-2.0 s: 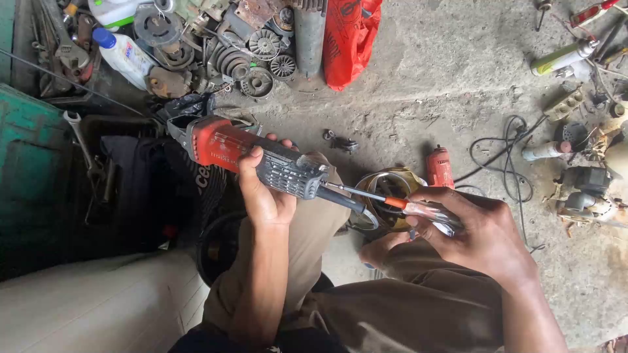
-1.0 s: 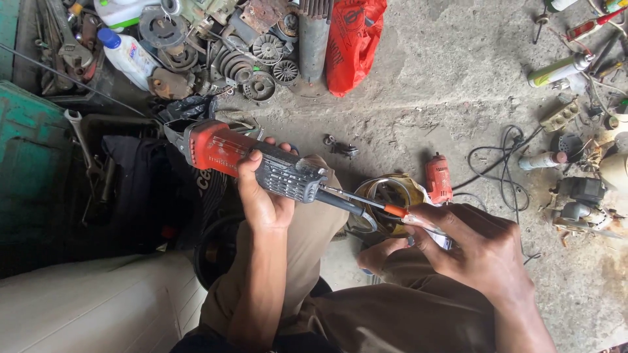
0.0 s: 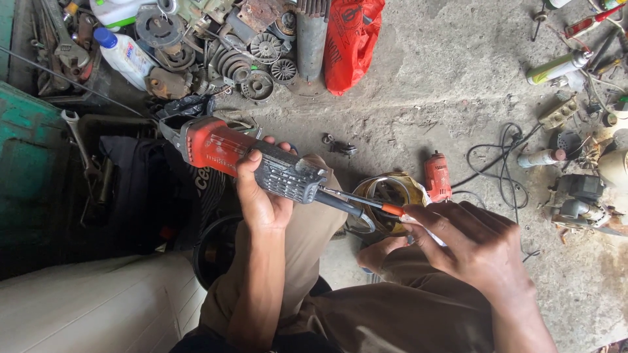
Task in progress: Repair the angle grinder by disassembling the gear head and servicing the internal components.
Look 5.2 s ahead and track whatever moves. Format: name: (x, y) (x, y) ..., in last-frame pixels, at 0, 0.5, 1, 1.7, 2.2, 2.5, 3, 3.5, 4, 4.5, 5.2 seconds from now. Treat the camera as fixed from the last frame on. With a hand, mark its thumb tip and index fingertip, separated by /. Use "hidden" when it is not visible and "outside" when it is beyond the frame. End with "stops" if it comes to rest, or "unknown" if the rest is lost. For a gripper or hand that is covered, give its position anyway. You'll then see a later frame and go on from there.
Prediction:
red and grey angle grinder: (243, 159) (243, 158) (240, 157) (244, 158) (245, 159) (246, 160) (255, 158) (251, 159) (254, 160) (252, 163) (258, 163)
screwdriver with clear and orange handle: (392, 210) (386, 223) (383, 218) (385, 217) (384, 222) (387, 231) (392, 236) (388, 231) (393, 237) (375, 223) (380, 238)
left hand: (255, 154)/(269, 142) (255, 158)/(270, 141) (255, 156)/(264, 137) (260, 158)/(269, 138) (265, 160)/(270, 140) (269, 161)/(269, 143) (276, 161)/(278, 142) (267, 166)/(277, 141) (274, 170)/(282, 144) (270, 172)/(276, 145) (274, 174)/(284, 149)
right hand: (414, 221)/(409, 210) (396, 264)/(388, 222) (396, 235)/(393, 225) (394, 243)/(397, 220) (390, 252)/(395, 229) (398, 210)/(383, 253) (391, 212)/(378, 247) (376, 234)/(377, 229) (365, 238)/(377, 233) (382, 216)/(372, 221) (360, 225)/(356, 238)

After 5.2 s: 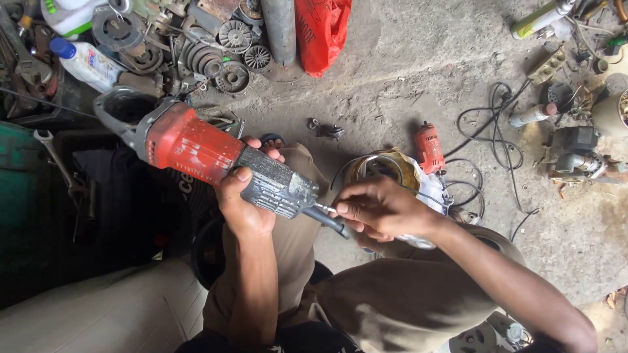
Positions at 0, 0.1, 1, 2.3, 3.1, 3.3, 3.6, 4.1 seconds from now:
red and grey angle grinder: (228, 162) (227, 162) (197, 159) (194, 163) (202, 162) stops
screwdriver with clear and orange handle: (363, 222) (368, 227) (543, 234) (362, 222) (351, 225) stops
left hand: (245, 171)/(254, 143) (241, 170)/(251, 142) (197, 168)/(219, 145) (195, 169)/(215, 148) (207, 167)/(224, 146) stops
right hand: (341, 212)/(338, 225) (338, 205)/(330, 211) (529, 226)/(564, 230) (385, 233)/(371, 218) (371, 234)/(359, 223) (371, 238)/(359, 224) (369, 242)/(360, 229) (368, 243)/(360, 230)

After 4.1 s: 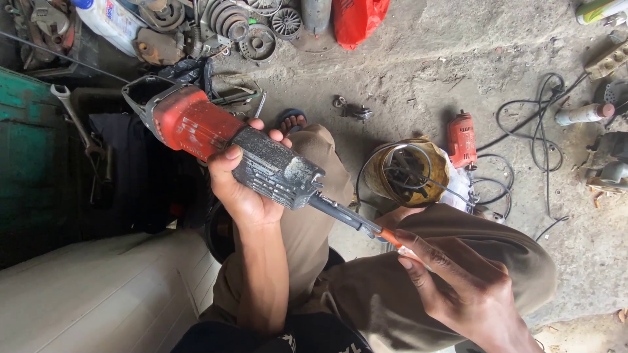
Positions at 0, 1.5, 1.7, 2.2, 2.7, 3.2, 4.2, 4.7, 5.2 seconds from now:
screwdriver with clear and orange handle: (389, 237) (384, 237) (386, 235) (388, 241) (383, 245) (379, 243) (384, 247) (380, 253) (378, 254)
left hand: (234, 150)/(254, 129) (240, 150)/(256, 128) (243, 152)/(255, 129) (244, 157)/(257, 131) (249, 158)/(264, 133) (244, 156)/(257, 131) (252, 158)/(265, 137) stops
right hand: (406, 255)/(399, 240) (427, 257)/(386, 245) (402, 257)/(390, 231) (407, 271)/(413, 250) (405, 245)/(403, 277) (389, 270)/(398, 246) (400, 265)/(401, 237) (411, 271)/(384, 253) (398, 258)/(368, 255)

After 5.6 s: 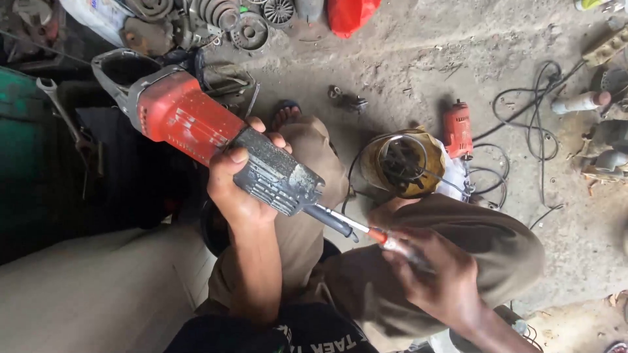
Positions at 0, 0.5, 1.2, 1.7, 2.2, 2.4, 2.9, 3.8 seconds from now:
red and grey angle grinder: (226, 140) (233, 136) (225, 143) (231, 145) (224, 145) (226, 124) (380, 108) (370, 120)
screwdriver with clear and orange handle: (378, 235) (374, 243) (378, 237) (377, 243) (371, 246) (381, 229) (414, 274) (388, 267)
left hand: (240, 155)/(252, 132) (243, 153)/(257, 131) (246, 158)/(258, 139) (246, 157)/(258, 135) (243, 154)/(254, 133) (245, 125)/(257, 106) (412, 103)/(404, 109) (397, 134)/(380, 123)
right hand: (389, 260)/(396, 237) (394, 248)/(368, 260) (386, 259)/(386, 230) (401, 276)/(389, 228) (390, 244)/(377, 264) (408, 227)/(382, 238) (411, 301)/(428, 272) (396, 294)/(385, 276)

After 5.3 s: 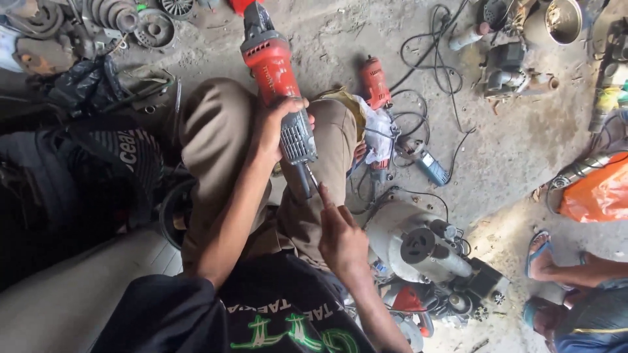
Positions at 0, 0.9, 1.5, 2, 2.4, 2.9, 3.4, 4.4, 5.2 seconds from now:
red and grey angle grinder: (282, 96) (283, 101) (281, 98) (285, 102) (283, 97) (282, 109) (230, 74) (178, 89) (173, 82)
screwdriver with clear and orange handle: (322, 193) (325, 212) (315, 186) (324, 188) (313, 183) (323, 236) (351, 181) (258, 110) (241, 109)
left hand: (306, 106)/(308, 107) (302, 110)/(310, 110) (303, 112)/(308, 111) (298, 111)/(310, 109) (299, 113)/(308, 110) (299, 123)/(307, 112) (249, 85)/(255, 34) (113, 41)/(178, 31) (109, 48)/(176, 60)
right hand: (320, 216)/(318, 186) (327, 204)/(316, 183) (313, 196)/(309, 171) (320, 199)/(313, 172) (310, 194)/(306, 175) (314, 194)/(309, 203) (324, 126)/(314, 94) (249, 113)/(257, 109) (274, 81)/(293, 75)

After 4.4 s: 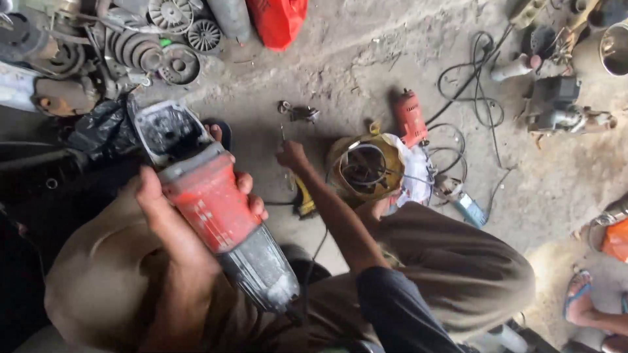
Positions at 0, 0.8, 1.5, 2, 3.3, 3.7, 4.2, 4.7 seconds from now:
red and grey angle grinder: (218, 216) (210, 195) (227, 209) (275, 232) (304, 240) stops
screwdriver with clear and orange handle: (286, 157) (270, 159) stops
metal gear and spindle cover assembly: (306, 114) (302, 88) (240, 95) (286, 250) (334, 202) (317, 204) stops
left hand: (145, 175)/(220, 140) (139, 167)/(214, 162) (162, 170)/(240, 161) (229, 168)/(297, 182) (280, 196)/(330, 197) (290, 199)/(325, 196) (293, 200)/(328, 200) (298, 209)/(319, 190)
right hand: (276, 154)/(283, 148) (303, 121)/(322, 114) (304, 110)/(300, 107) (314, 186)/(316, 127) (337, 216)/(341, 162) (315, 229)/(329, 171) (315, 227)/(329, 179) (318, 224)/(326, 181)

